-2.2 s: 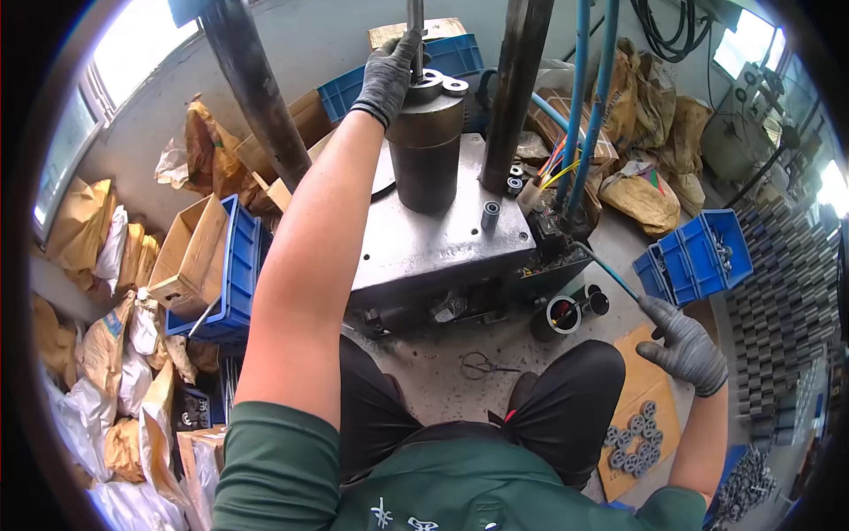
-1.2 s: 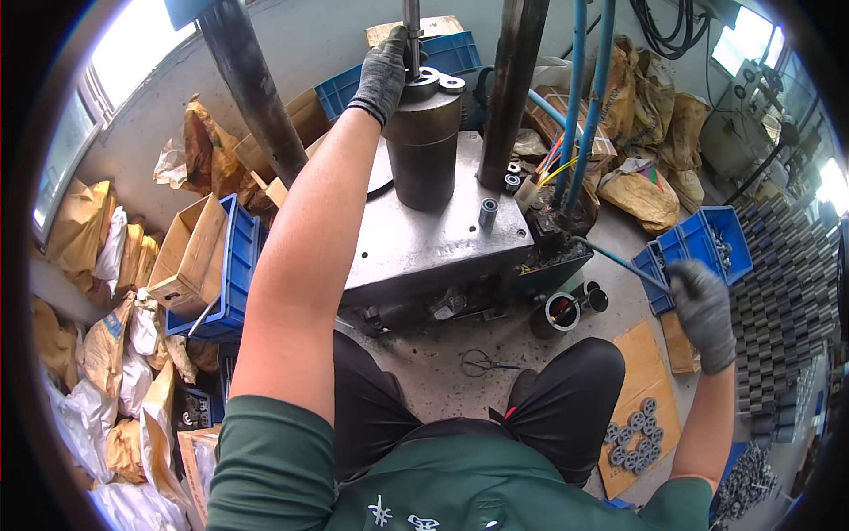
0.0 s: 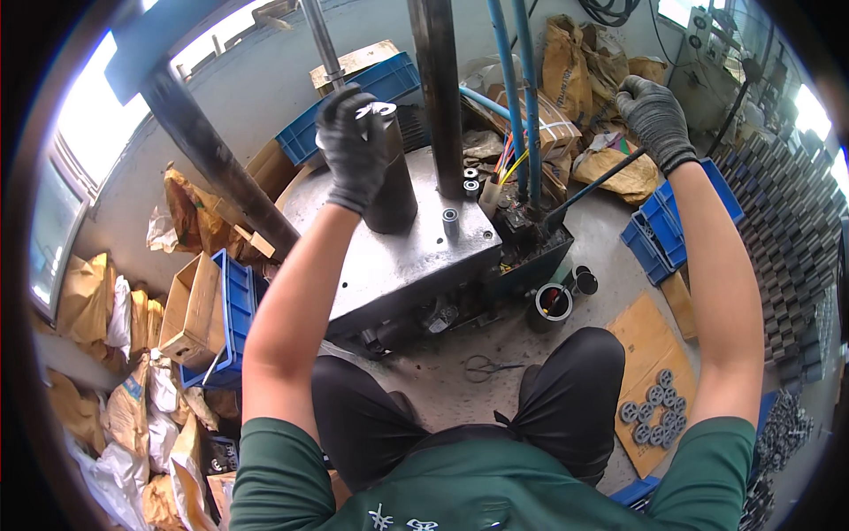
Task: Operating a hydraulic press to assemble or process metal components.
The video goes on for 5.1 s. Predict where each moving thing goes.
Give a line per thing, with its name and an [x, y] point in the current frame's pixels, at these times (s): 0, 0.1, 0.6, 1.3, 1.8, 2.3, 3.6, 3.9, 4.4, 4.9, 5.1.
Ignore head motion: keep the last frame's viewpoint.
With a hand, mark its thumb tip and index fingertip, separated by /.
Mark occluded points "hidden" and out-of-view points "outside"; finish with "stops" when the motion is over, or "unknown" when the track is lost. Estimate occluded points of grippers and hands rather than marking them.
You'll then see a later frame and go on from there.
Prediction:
blue press lever with chrome knob: [597, 182] [598, 182] [604, 197] [612, 247] [612, 247] [612, 247] [612, 247] [612, 247] [602, 245] [592, 186] [588, 183]
steel shaft with fitted gear: [338, 86] [338, 86] [338, 86] [338, 86] [336, 88] [340, 91] [332, 78] [341, 68] [343, 70] stops
steel sleeve tube: [316, 29] [316, 29] [316, 29] [316, 29] [316, 25] [319, 25] [243, 45] [270, 12] [269, 12] [268, 15] [276, 9]
small steel bearing: hidden hidden hidden [462, 279] [472, 270] [442, 188] [378, 112] [376, 120] stops
left hand: [376, 112]/[373, 103] [433, 165]/[434, 151] [451, 222]/[445, 215] [459, 272]/[466, 250] [334, 57]/[325, 58] [337, 67]/[351, 80] [289, 57]/[309, 63] [310, 38]/[327, 49] stops
right hand: [622, 91]/[627, 91] [622, 93]/[627, 93] [640, 122]/[642, 119] [468, 303]/[466, 274] [473, 281]/[474, 271] [438, 193]/[437, 184] [368, 120]/[379, 94] [388, 120]/[386, 108] [637, 261]/[645, 256] [588, 99]/[603, 70] [593, 86]/[603, 57]

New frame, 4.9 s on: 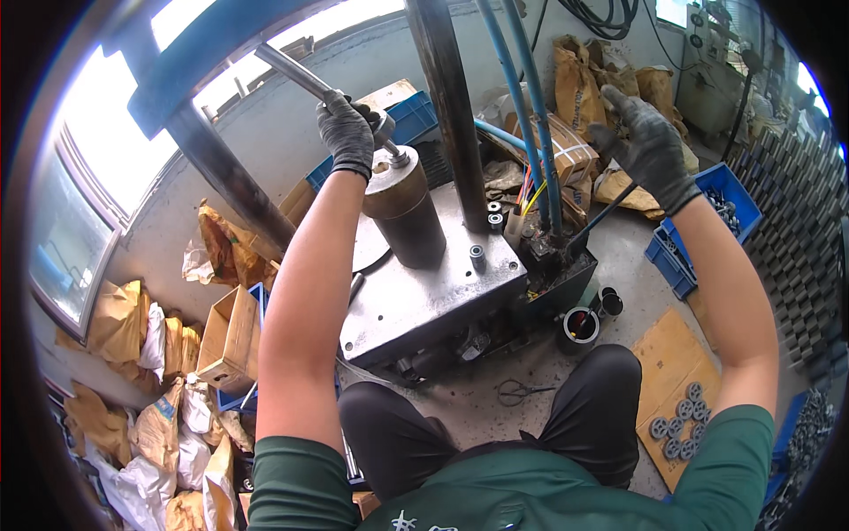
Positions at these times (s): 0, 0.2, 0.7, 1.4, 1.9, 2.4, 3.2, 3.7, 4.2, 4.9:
blue press lever with chrome knob: [605, 212] [602, 210] [612, 228] [607, 273] [612, 284] [613, 280] [613, 223] [609, 287] [610, 280] [612, 239]
steel shaft with fitted gear: [370, 121] [372, 121] [386, 110] stops
steel sleeve tube: [289, 69] [296, 63] [354, 49] [348, 45] [349, 52] [356, 62] [356, 63] [347, 48] [347, 47] [353, 57]
left hand: [326, 86]/[344, 98] [330, 83]/[348, 96] [369, 60]/[379, 80] stops
right hand: [593, 130]/[605, 98] [597, 115]/[604, 84] [630, 155]/[635, 150] [660, 314]/[643, 307] [652, 338]/[645, 331] [655, 334]/[648, 328] [642, 136]/[642, 103] [647, 349]/[644, 344] [651, 340]/[642, 332] [654, 166]/[650, 155]

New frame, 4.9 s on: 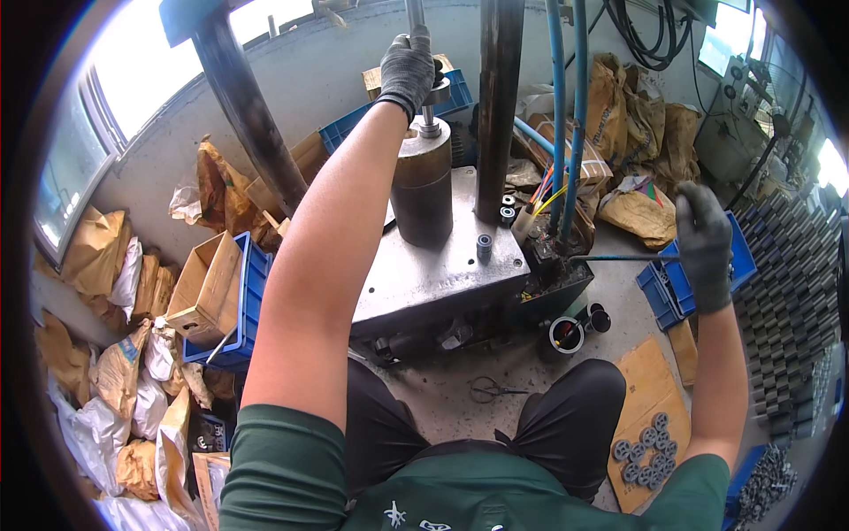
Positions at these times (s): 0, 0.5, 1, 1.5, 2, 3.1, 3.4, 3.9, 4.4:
blue press lever with chrome knob: [626, 258] [622, 283] [613, 302] [613, 297] [612, 295] [610, 291] [624, 256] [629, 228] [628, 272]
steel shaft with fitted gear: [426, 80] [426, 81] [425, 78] [426, 79] [425, 80] [426, 81] [426, 82] [422, 86] [442, 317]
steel sleeve tube: [415, 13] [415, 13] [410, 6] [412, 12] [414, 15] [416, 23] [417, 29] [390, 16] [407, 256]
small steel bearing: [430, 130] [430, 131] [428, 131] [430, 131] [430, 131] [430, 130] [429, 130] [452, 253] [472, 367]
left hand: [419, 26]/[427, 50] [420, 26]/[424, 49] [419, 26]/[426, 49] [422, 26]/[424, 48] [419, 26]/[425, 49] [418, 31]/[423, 53] [418, 27]/[427, 50] [412, 50]/[421, 63] [414, 276]/[437, 293]
right hand: [683, 199]/[682, 187] [674, 283]/[664, 256] [642, 368]/[633, 359] [648, 349]/[638, 339] [646, 354]/[636, 343] [652, 340]/[643, 327] [683, 204]/[680, 194] [648, 140]/[664, 147] [673, 239]/[679, 230]

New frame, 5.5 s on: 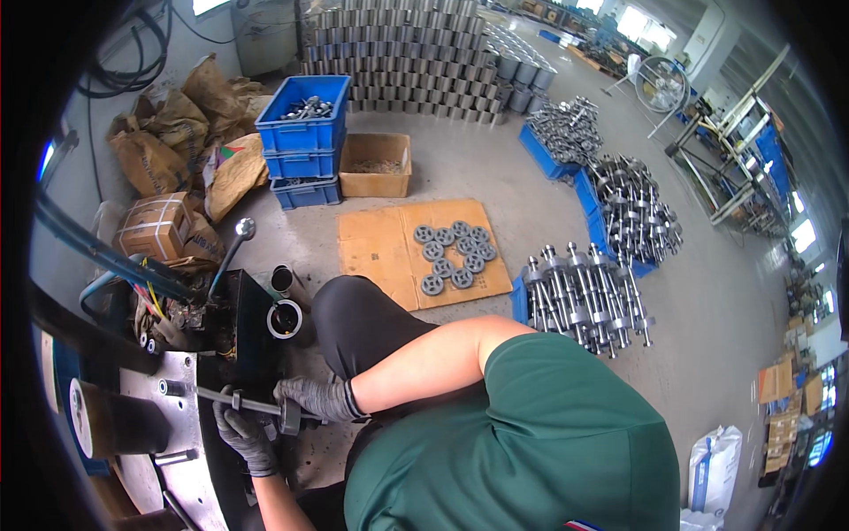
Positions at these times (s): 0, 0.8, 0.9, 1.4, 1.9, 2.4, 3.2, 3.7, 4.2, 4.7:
steel shaft with fitted gear: [268, 409] [496, 227] [567, 232] [649, 270] [626, 281] hidden hidden hidden hidden hidden
left hand: [225, 408]/[229, 387] [277, 419]/[273, 408] [289, 426]/[287, 416] [293, 416]/[292, 407] [291, 417]/[291, 406] [298, 413]/[291, 402] outside outside outside unknown
right hand: [277, 391]/[277, 404] [512, 223]/[514, 224] [575, 224]/[574, 221] [654, 262]/[647, 272] [623, 261]/[633, 263] [605, 246]/[618, 246] [255, 323]/[248, 310] [259, 380]/[250, 383] [249, 380]/[242, 387] [194, 437]/[187, 436]

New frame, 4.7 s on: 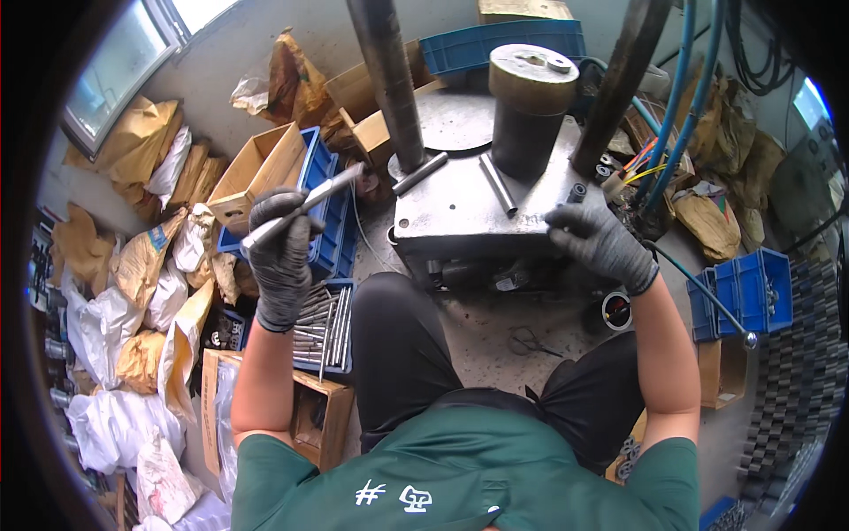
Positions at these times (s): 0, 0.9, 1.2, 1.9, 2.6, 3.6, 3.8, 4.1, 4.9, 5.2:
plain steel shaft: [302, 208] [541, 250] [527, 253] [568, 245] [589, 255] [640, 467] [641, 459] [636, 459] [639, 447] [622, 435]
small steel bearing: hidden hidden [588, 192] [596, 205] [582, 259] hidden hidden hidden hidden [624, 427]
gray metal gear wheel: [626, 444] [626, 444] [626, 444] [626, 444] [626, 444] [626, 444] [626, 444] [626, 444] [620, 443] [616, 457]
left hand: [304, 220]/[298, 205] [542, 291]/[557, 260] [516, 253]/[517, 244] [552, 272]/[550, 268] [562, 279]/[564, 264] [510, 207]/[503, 197] stops
right hand: [558, 237]/[553, 225] [578, 206]/[581, 194] [586, 201]/[590, 190] [606, 211]/[602, 198] [580, 249]/[571, 249] [656, 467]/[649, 469] [649, 452]/[646, 457] [643, 451]/[639, 451] [626, 440]/[630, 450] [619, 450]/[633, 450]

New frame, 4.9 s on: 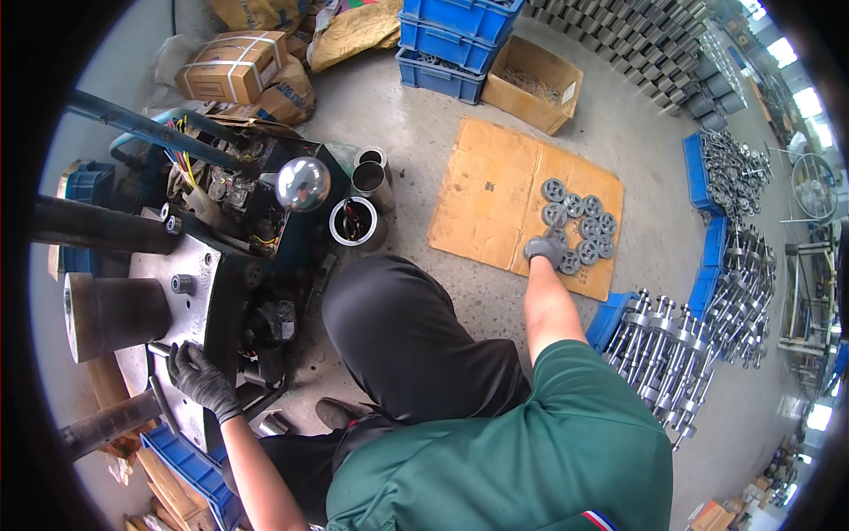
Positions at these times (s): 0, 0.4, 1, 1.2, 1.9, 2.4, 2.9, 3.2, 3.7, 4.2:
blue press lever with chrome knob: [281, 181] [281, 181] [281, 181] [281, 181] [248, 201] [331, 119] [302, 143] [295, 153] [291, 159] [279, 169]
steel sleeve tube: [159, 349] [159, 349] [159, 349] [159, 349] [159, 349] [174, 388] [154, 364] [88, 359] hidden hidden
plain steel shaft: [557, 226] [528, 241] [509, 233] [425, 194] [238, 361] [237, 364] [219, 360] [151, 379] hidden [47, 283]
small steel bearing: hidden [521, 234] [503, 226] [462, 245] [225, 360] [220, 365] [201, 358] [130, 375] hidden hidden
gray metal gear wheel: [535, 251] [548, 266] [539, 268] [508, 283] [295, 379] [288, 365] [273, 365] [188, 384] [73, 305] [76, 282]
left hand: [190, 347]/[183, 345] [195, 346]/[187, 343] [189, 368]/[180, 359] [234, 359]/[222, 347] [272, 359]/[269, 356] [261, 355]/[265, 351] [240, 351]/[238, 348] [159, 368]/[153, 359] [51, 298]/[52, 300] [61, 272]/[60, 271]
right hand: [538, 239]/[555, 236] [544, 253]/[555, 236] [525, 265]/[527, 261] [468, 231]/[465, 220] [234, 319]/[220, 317] [360, 139]/[330, 107] [323, 158]/[305, 150] [310, 176]/[306, 172] [296, 207]/[260, 145] [299, 225]/[272, 184]

